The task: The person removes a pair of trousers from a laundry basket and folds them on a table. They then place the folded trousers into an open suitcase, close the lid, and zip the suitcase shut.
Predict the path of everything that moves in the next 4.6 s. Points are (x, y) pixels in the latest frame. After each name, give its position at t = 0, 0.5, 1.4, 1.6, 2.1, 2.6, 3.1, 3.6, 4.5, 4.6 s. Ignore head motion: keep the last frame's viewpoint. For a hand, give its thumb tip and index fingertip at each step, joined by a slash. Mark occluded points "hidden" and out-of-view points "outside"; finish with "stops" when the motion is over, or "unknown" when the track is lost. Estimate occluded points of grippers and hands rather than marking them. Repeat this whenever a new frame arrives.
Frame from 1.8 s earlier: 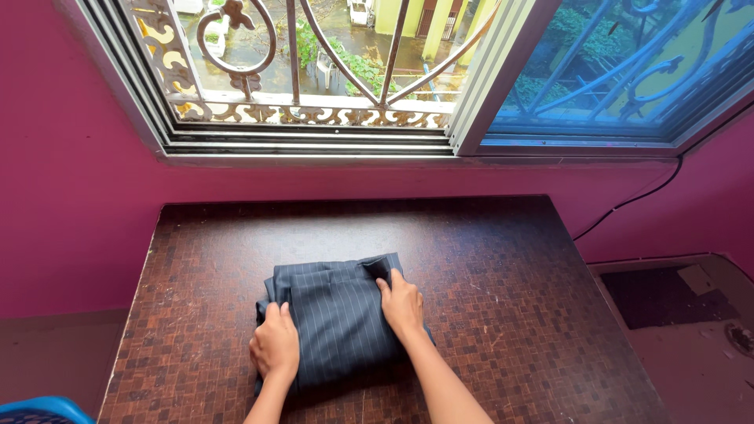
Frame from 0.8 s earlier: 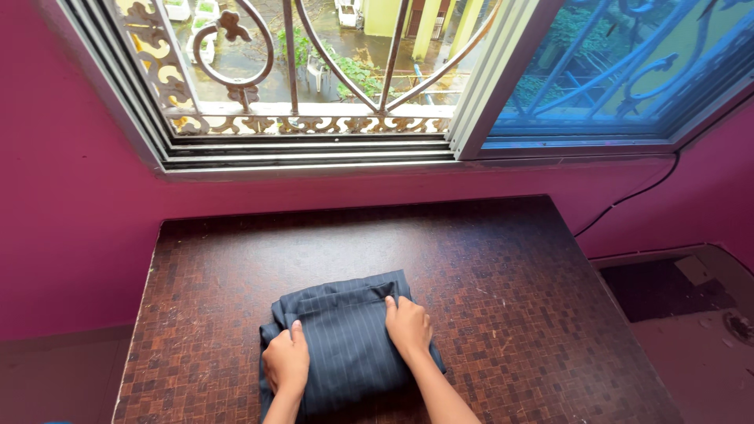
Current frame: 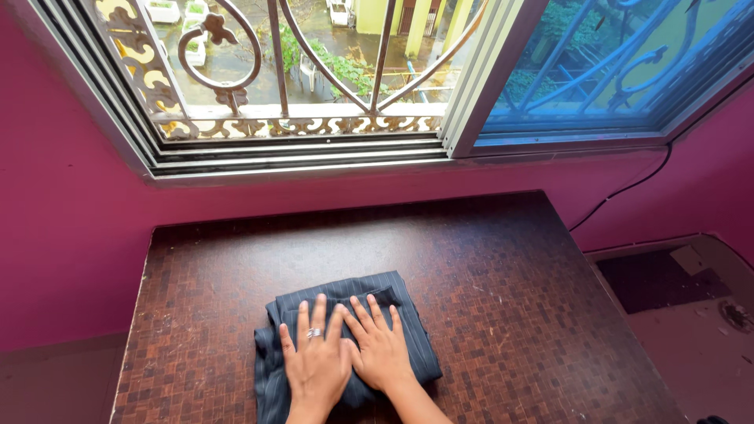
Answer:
dark pinstriped trousers: (348, 342) (353, 346) (460, 340) (457, 334) (387, 342) (397, 347) (421, 355) (474, 348) (531, 383) (559, 390)
left hand: (346, 341)/(337, 307) (342, 338)/(298, 312) (435, 319)/(439, 308) (391, 313)/(429, 312) (363, 343)/(342, 356) (360, 324)/(327, 317) (390, 332)/(362, 333) (458, 363)/(439, 355) (522, 370)/(500, 355) (551, 375)/(529, 363)
right hand: (346, 342)/(346, 308) (378, 330)/(409, 299) (456, 330)/(489, 319) (415, 339)/(448, 294) (424, 343)/(445, 325) (433, 374)/(442, 388) (475, 393)/(479, 401) (529, 409)/(508, 399) outside/(588, 408) outside/(620, 419)

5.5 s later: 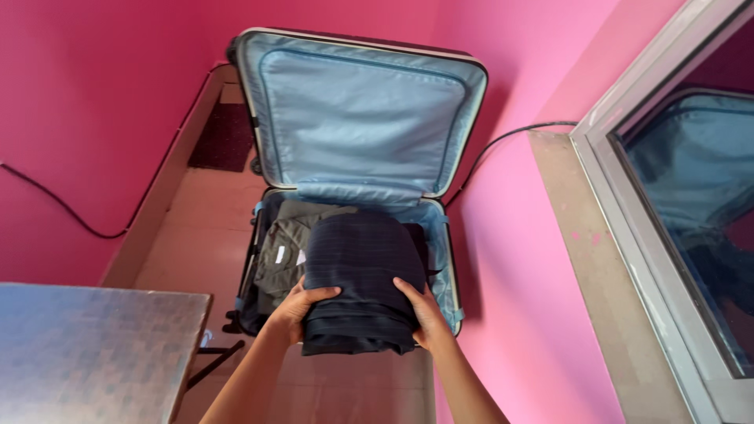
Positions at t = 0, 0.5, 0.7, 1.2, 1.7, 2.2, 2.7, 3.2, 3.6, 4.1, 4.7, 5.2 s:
dark pinstriped trousers: (360, 280) (399, 282) (403, 274) (405, 266) (400, 265) (400, 265) (400, 265) (400, 265) (400, 265) (400, 265) (400, 265) hidden
dark hard-shell suitcase: (353, 200) (353, 200) (353, 200) (353, 200) (353, 200) (353, 200) (359, 166) (361, 184) (356, 189) (370, 196) (353, 224) (363, 234)
left hand: (338, 289)/(324, 272) (377, 292)/(367, 274) (380, 293)/(356, 271) (390, 294)/(385, 271) (362, 262)/(355, 258) (311, 129)/(325, 142) (312, 57)/(331, 77) (315, 93)/(320, 94) (300, 86)/(307, 98) (292, 133)/(273, 154) (248, 213)/(256, 246) (246, 245)/(262, 264)
right hand: (397, 280)/(406, 274) (428, 288)/(437, 275) (433, 286)/(442, 277) (403, 297)/(405, 273) (383, 279)/(393, 263) (373, 146)/(380, 141) (417, 78)/(416, 89) (411, 106)/(411, 101) (396, 121)/(395, 108) (449, 132)/(434, 140) (422, 203)/(470, 220) (399, 238)/(404, 246)

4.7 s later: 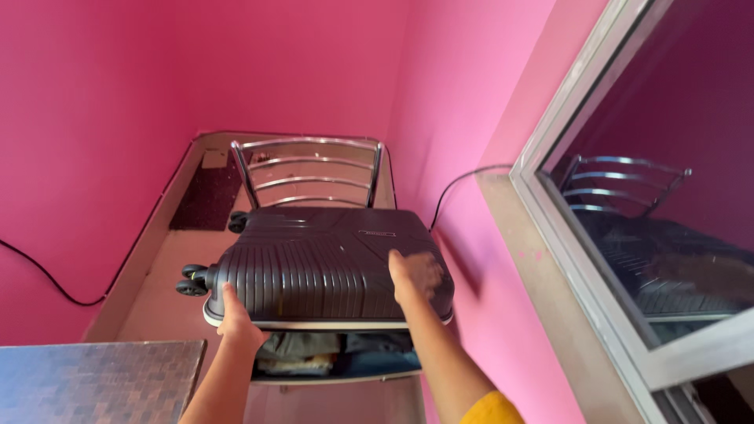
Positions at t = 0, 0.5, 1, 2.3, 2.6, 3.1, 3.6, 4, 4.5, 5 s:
dark hard-shell suitcase: (330, 283) (340, 290) (337, 298) (351, 327) (351, 331) (355, 333) (352, 350) (348, 343) (352, 347) (344, 326)
left hand: (226, 282)/(236, 313) (224, 314)/(242, 332) (249, 290)/(229, 313) (265, 284)/(250, 280) (258, 285)/(248, 287) (243, 310)/(246, 332) (242, 315)/(242, 328) (237, 311)/(248, 327) (232, 325)/(235, 338) (228, 332)/(235, 347)
right hand: (396, 256)/(443, 267) (377, 291)/(383, 298) (377, 291)/(381, 293) (447, 284)/(462, 279) (460, 297)/(468, 296) (486, 302)/(471, 316) (486, 329)/(476, 344) (480, 338)/(471, 347) (486, 337)/(480, 334) (466, 284)/(468, 281)

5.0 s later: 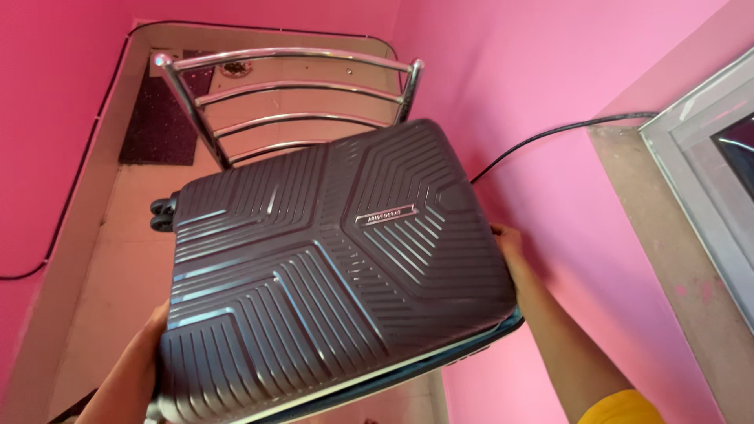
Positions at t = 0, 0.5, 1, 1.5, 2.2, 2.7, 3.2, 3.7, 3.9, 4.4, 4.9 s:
dark hard-shell suitcase: (336, 269) (333, 211) (276, 151) (150, 173) outside outside outside outside outside outside outside
left hand: (202, 282)/(213, 296) (185, 236)/(201, 243) (87, 174)/(102, 183) outside outside outside outside outside outside outside unknown
right hand: (477, 224)/(478, 220) (497, 180)/(499, 175) (455, 110)/(456, 108) (335, 62)/(332, 58) (49, 173)/(50, 160) outside outside outside outside (2, 393)/(10, 398) outside/(6, 411)

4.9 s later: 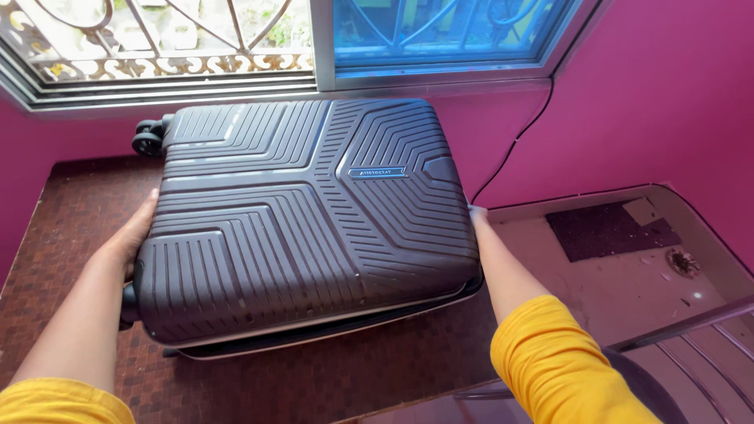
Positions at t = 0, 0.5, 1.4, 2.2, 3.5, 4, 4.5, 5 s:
dark hard-shell suitcase: (309, 221) (310, 221) (312, 215) (313, 230) (301, 224) (288, 139) (273, 90) (271, 83)
left hand: (157, 189)/(181, 215) (163, 197)/(167, 219) (223, 235)/(187, 199) (285, 318)/(265, 253) (238, 180)/(244, 119) (218, 25)/outside outside outside
right hand: (450, 211)/(446, 217) (451, 204)/(445, 211) (386, 200)/(409, 168) (347, 312)/(326, 258) (321, 191)/(304, 116) (302, 24)/outside outside outside

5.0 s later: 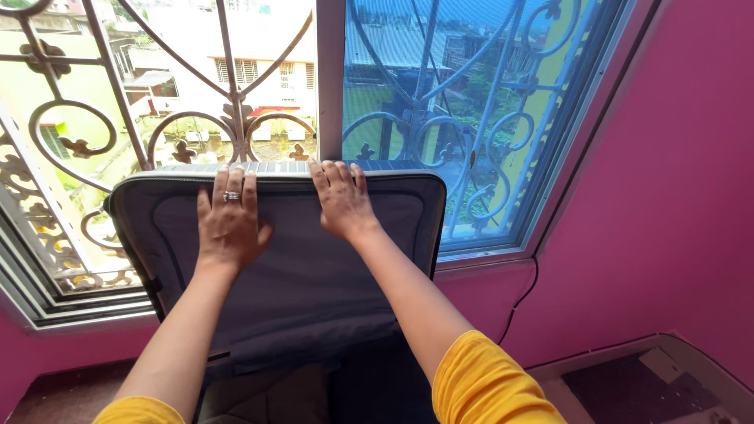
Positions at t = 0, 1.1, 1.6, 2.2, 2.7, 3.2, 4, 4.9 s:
dark hard-shell suitcase: (295, 318) (322, 355) stops
light blue suitcase strap: hidden outside outside outside outside (277, 419) outside outside
left hand: (269, 227)/(248, 173) outside outside outside outside/(231, 423) outside (296, 418)/outside (324, 422)/(317, 413)
right hand: (329, 199)/(314, 160) outside/(286, 397) outside outside (222, 376)/(220, 391) (290, 383)/(285, 369) outside (427, 361)/(429, 358)

